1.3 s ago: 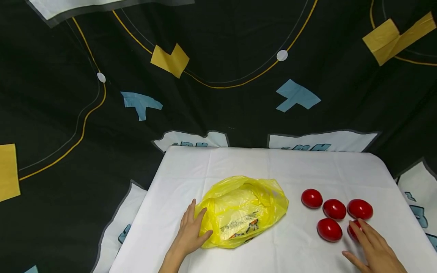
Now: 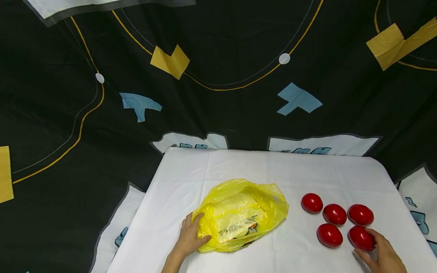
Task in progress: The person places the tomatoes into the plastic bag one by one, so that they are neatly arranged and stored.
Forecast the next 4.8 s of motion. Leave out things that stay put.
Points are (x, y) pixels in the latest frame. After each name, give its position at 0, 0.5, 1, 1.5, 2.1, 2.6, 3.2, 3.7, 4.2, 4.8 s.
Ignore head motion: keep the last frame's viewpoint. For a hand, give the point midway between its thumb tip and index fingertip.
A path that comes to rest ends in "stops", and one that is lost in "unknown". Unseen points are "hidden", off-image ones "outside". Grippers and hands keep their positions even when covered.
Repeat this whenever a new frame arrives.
red tomato: (361, 238) (362, 238) (362, 238) (366, 240) (358, 234) (337, 223) (320, 218) (298, 215) (279, 215) (249, 214)
right hand: (353, 241) (354, 240) (353, 239) (356, 239) (349, 232) (327, 222) (308, 215) (286, 212) (269, 213) (240, 213)

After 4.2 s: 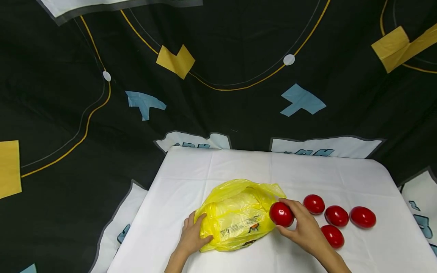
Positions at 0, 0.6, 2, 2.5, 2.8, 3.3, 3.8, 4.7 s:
red tomato: (281, 215) (251, 214) (235, 219) (229, 226) stops
right hand: (271, 213) (242, 212) (226, 218) (221, 225) (221, 226) (220, 226) (228, 219) (307, 221)

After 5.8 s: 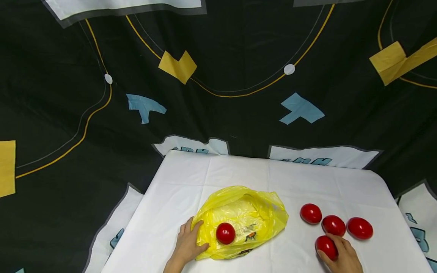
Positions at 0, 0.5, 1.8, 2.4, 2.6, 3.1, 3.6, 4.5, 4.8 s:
red tomato: (327, 247) (327, 247) (316, 238) (301, 229) (295, 227) (284, 227) (270, 225) (253, 225) (250, 227)
right hand: (314, 242) (314, 245) (305, 235) (289, 225) (283, 224) (272, 224) (260, 222) (244, 222) (241, 224)

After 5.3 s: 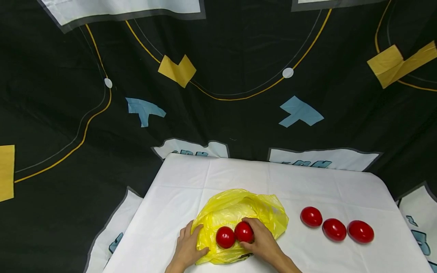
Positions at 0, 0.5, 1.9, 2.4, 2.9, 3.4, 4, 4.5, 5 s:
right hand: (235, 229) (233, 231) (232, 231) (234, 228) (258, 227) (325, 238) (362, 239) (356, 236) (354, 230)

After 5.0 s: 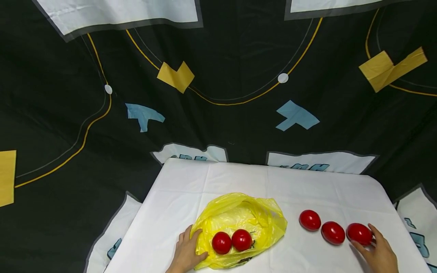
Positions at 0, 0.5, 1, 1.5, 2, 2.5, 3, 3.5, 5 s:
red tomato: (359, 234) (360, 234) (363, 235) (371, 238) (365, 229) (334, 222) (307, 222) (278, 224) (263, 233)
right hand: (353, 233) (353, 232) (357, 233) (366, 237) (360, 226) (329, 218) (298, 218) (271, 221) (255, 230)

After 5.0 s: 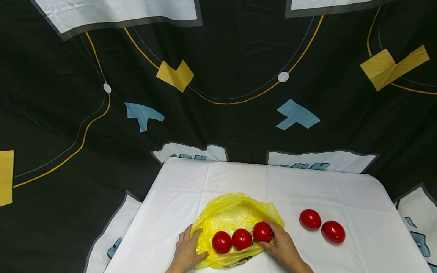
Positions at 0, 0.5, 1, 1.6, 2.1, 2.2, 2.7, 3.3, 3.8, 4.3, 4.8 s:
right hand: (255, 230) (255, 231) (255, 230) (261, 230) (294, 232) (303, 232) (327, 231) (326, 229) (326, 229) (326, 230) (329, 231)

